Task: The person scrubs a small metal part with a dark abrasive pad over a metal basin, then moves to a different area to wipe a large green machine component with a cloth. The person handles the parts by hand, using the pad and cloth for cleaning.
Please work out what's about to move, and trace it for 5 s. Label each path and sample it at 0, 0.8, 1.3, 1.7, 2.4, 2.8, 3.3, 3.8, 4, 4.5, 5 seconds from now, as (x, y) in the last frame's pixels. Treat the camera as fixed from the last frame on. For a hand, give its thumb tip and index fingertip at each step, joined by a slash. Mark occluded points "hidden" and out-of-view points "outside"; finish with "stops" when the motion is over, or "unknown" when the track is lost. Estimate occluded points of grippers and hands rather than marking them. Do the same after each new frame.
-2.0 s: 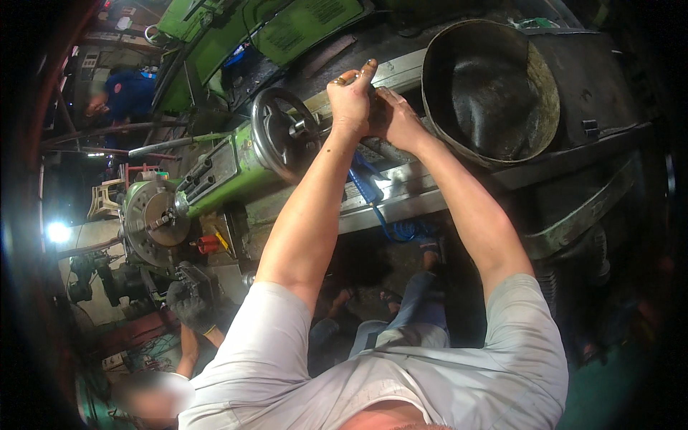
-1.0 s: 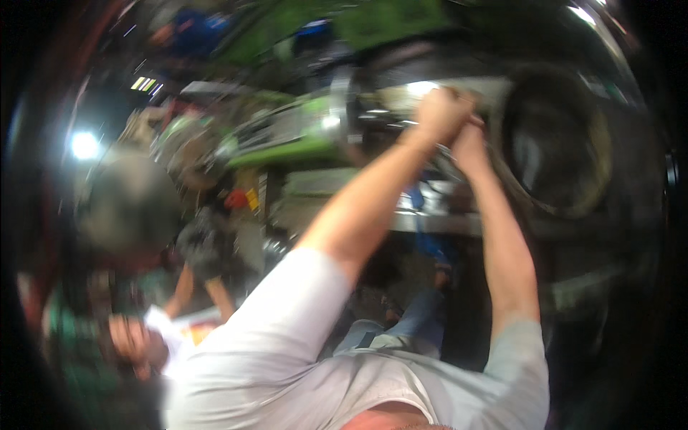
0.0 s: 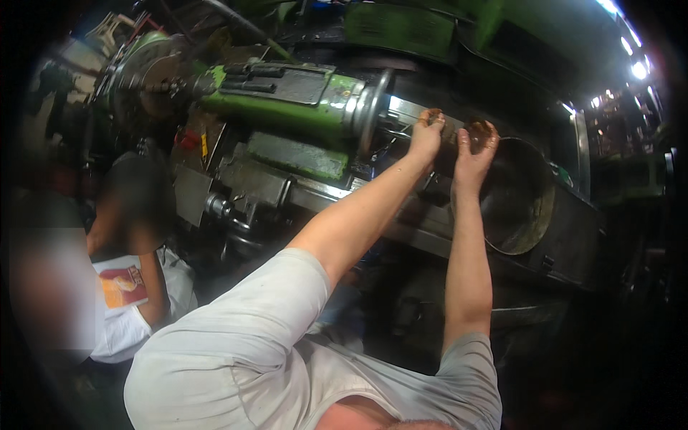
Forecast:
greasy round metal sleeve: (477, 137) (270, 60) (159, 101) (169, 115) hidden hidden hidden hidden hidden hidden hidden
left hand: (445, 117)/(443, 111) (441, 160)/(443, 158) (438, 156)/(442, 153) (433, 153)/(437, 148) (434, 153)/(438, 146) (428, 151)/(433, 143) (424, 156)/(429, 147) (421, 160)/(425, 148) (416, 162)/(422, 149) (406, 158)/(411, 143) (400, 159)/(404, 141)
right hand: (463, 130)/(483, 121) (257, 81)/(258, 33) (165, 112)/(153, 99) (177, 118)/(164, 106) (180, 111)/(170, 110) (168, 119)/(160, 120) (165, 128)/(161, 128) (172, 133)/(167, 132) (177, 131)/(168, 128) (174, 125)/(167, 124) (184, 128)/(173, 115)

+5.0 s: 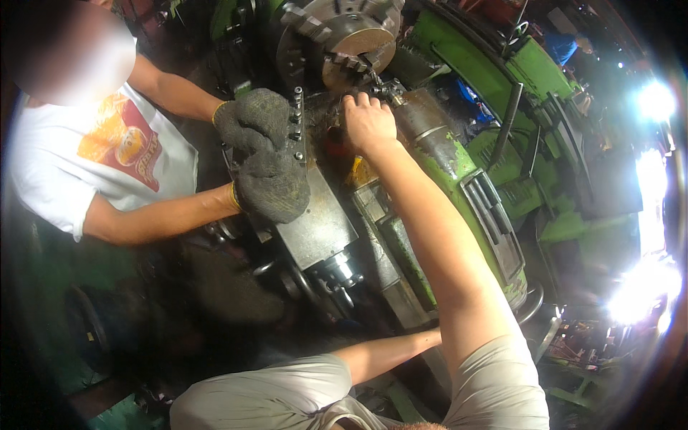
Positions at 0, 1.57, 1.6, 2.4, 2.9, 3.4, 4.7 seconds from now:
greasy toothed metal part: hidden (511, 350) (512, 352) (515, 360) (469, 406) (442, 429) (424, 400)
greasy round metal sleeve: hidden (482, 365) (480, 364) (488, 354) (447, 404) outside (444, 418)
left hand: (486, 326)/(491, 312) (524, 344)/(524, 340) (526, 345)/(526, 342) (530, 356)/(530, 350) (484, 402)/(487, 398) (454, 423)/(462, 420) (436, 390)/(446, 395)
right hand: (349, 129)/(350, 102) (477, 361)/(491, 363) (477, 358)/(491, 360) (495, 353)/(499, 345) (445, 399)/(464, 396) outside (435, 416)/(461, 413)

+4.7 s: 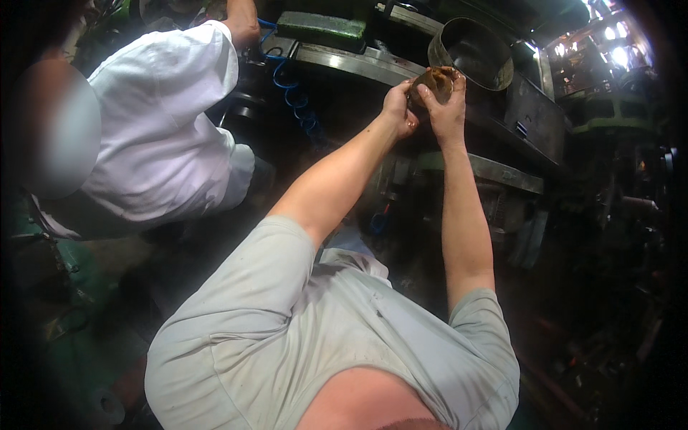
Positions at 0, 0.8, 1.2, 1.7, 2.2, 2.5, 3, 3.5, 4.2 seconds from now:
greasy toothed metal part: (415, 99) (411, 49) (416, 63) (413, 109) (265, 166) (188, 207) (119, 253) (107, 245) (95, 198)
greasy round metal sleeve: (434, 85) (424, 85) (419, 85) (464, 104) (264, 248) (152, 321) hidden hidden (61, 211)
left hand: (410, 80)/(426, 80) (402, 32)/(421, 34) (415, 43)/(424, 48) (406, 89)/(420, 92) (283, 215)/(290, 198) (177, 291)/(173, 267) (118, 266)/(111, 253) (109, 258)/(102, 245) (95, 214)/(91, 199)
right hand: (423, 87)/(444, 71) (392, 79)/(408, 64) (406, 86)/(419, 72) (453, 104)/(461, 84) (279, 265)/(247, 240) (170, 330)/(146, 324) (81, 309)/(75, 305) (57, 263)/(57, 263) (50, 217)/(49, 216)

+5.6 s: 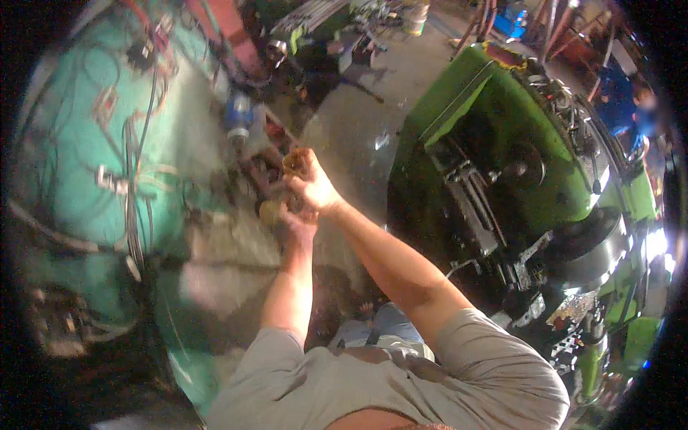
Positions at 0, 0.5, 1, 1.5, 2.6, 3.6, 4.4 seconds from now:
greasy toothed metal part: (298, 202) (316, 62) (350, 19) (421, 15) outside outside (548, 26)
greasy round metal sleeve: (297, 164) (329, 91) (354, 38) hidden hidden outside (551, 43)
left hand: (279, 196)/(290, 181) (305, 51)/(319, 51) (343, 12)/(353, 14) (419, 9)/(424, 11) outside outside (550, 25)/(553, 28)
right hand: (285, 180)/(289, 157) (320, 95)/(328, 82) (340, 40)/(354, 33) (416, 32)/(427, 27) outside outside/(508, 0) (550, 43)/(554, 45)

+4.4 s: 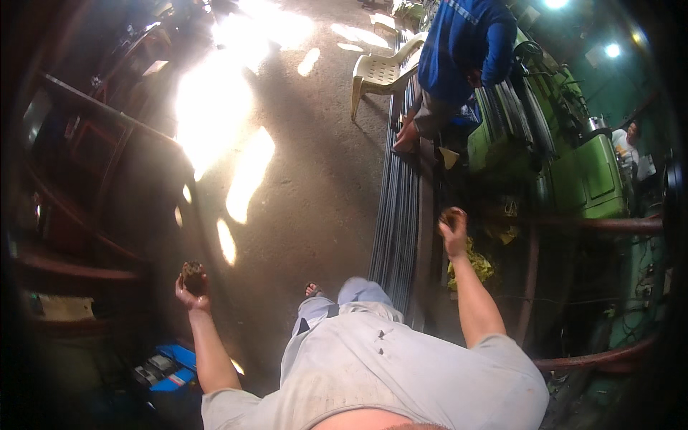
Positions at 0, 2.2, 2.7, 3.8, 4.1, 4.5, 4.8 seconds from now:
greasy toothed metal part: (193, 278) outside outside (400, 2) (405, 16) (406, 25) (406, 34)
greasy round metal sleeve: (449, 219) hidden hidden outside (408, 11) (410, 26) (410, 33)
left hand: (179, 273)/(184, 261) outside outside (400, 1)/(400, 4) (404, 15)/(406, 19) (404, 22)/(409, 30) (405, 33)/(409, 38)
right hand: (442, 224)/(451, 210) (362, 2)/(369, 4) (379, 20)/(387, 24) outside (404, 10)/(411, 12) (407, 24)/(414, 27) (406, 31)/(414, 33)

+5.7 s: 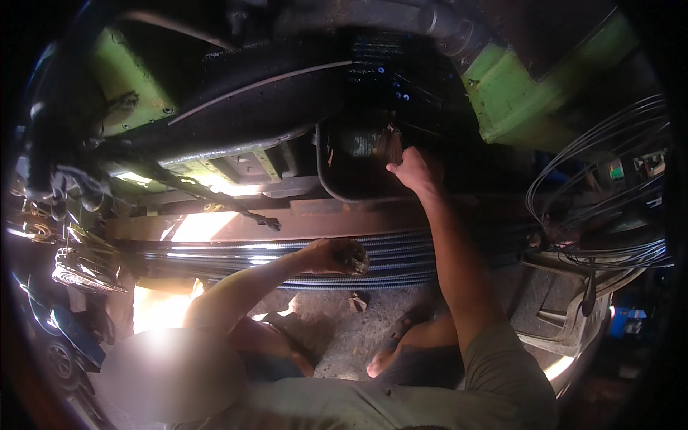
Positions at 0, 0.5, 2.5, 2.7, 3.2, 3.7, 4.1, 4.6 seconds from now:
greasy toothed metal part: (350, 257) (349, 240) (350, 233) (352, 238) (351, 233) (347, 236) (344, 233) (352, 230)
dark brown cloth: (389, 144) (389, 144) (459, 148) (444, 167) (439, 164) (460, 157) (470, 152) (491, 164)
left hand: (353, 272)/(362, 256) (353, 257)/(361, 236) (352, 247)/(356, 228) (358, 254)/(364, 230) (354, 252)/(360, 231) (352, 252)/(359, 231) (352, 247)/(358, 233) (359, 245)/(363, 231)
right hand: (391, 168)/(405, 163) (391, 164)/(408, 155) (470, 141)/(475, 141) (447, 164)/(455, 159) (425, 186)/(446, 171) (463, 174)/(470, 166) (482, 164)/(491, 156) (495, 177)/(499, 165)

